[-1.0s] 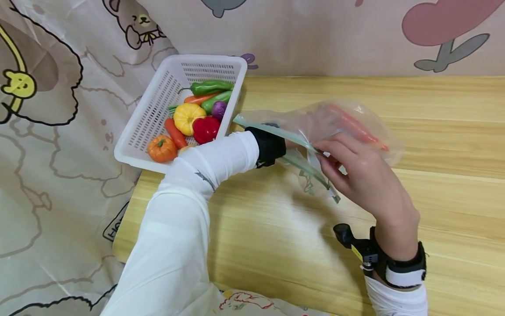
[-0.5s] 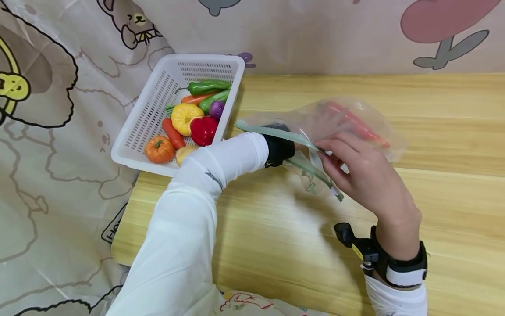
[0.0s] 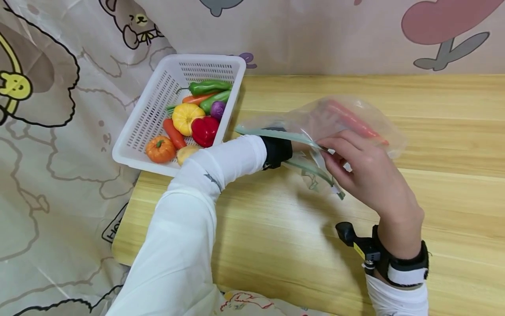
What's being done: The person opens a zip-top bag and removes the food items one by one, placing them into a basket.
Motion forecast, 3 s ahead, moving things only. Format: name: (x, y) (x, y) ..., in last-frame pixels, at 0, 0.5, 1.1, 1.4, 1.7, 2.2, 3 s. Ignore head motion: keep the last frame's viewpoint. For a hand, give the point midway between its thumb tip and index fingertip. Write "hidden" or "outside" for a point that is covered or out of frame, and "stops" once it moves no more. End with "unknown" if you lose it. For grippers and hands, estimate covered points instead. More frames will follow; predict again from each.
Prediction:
clear zip-top bag with green seal: (333, 137) (334, 137) (332, 136) (340, 124) (346, 118) (355, 116) hidden
long orange-red chili pepper: (355, 121) (355, 126) (348, 132) (340, 134) (332, 137) (314, 143) hidden
left hand: (347, 125) (344, 122) (343, 126) (348, 131) (345, 131) (315, 136) unknown
right hand: (326, 151) (327, 150) (324, 153) (340, 142) (349, 134) (363, 129) unknown

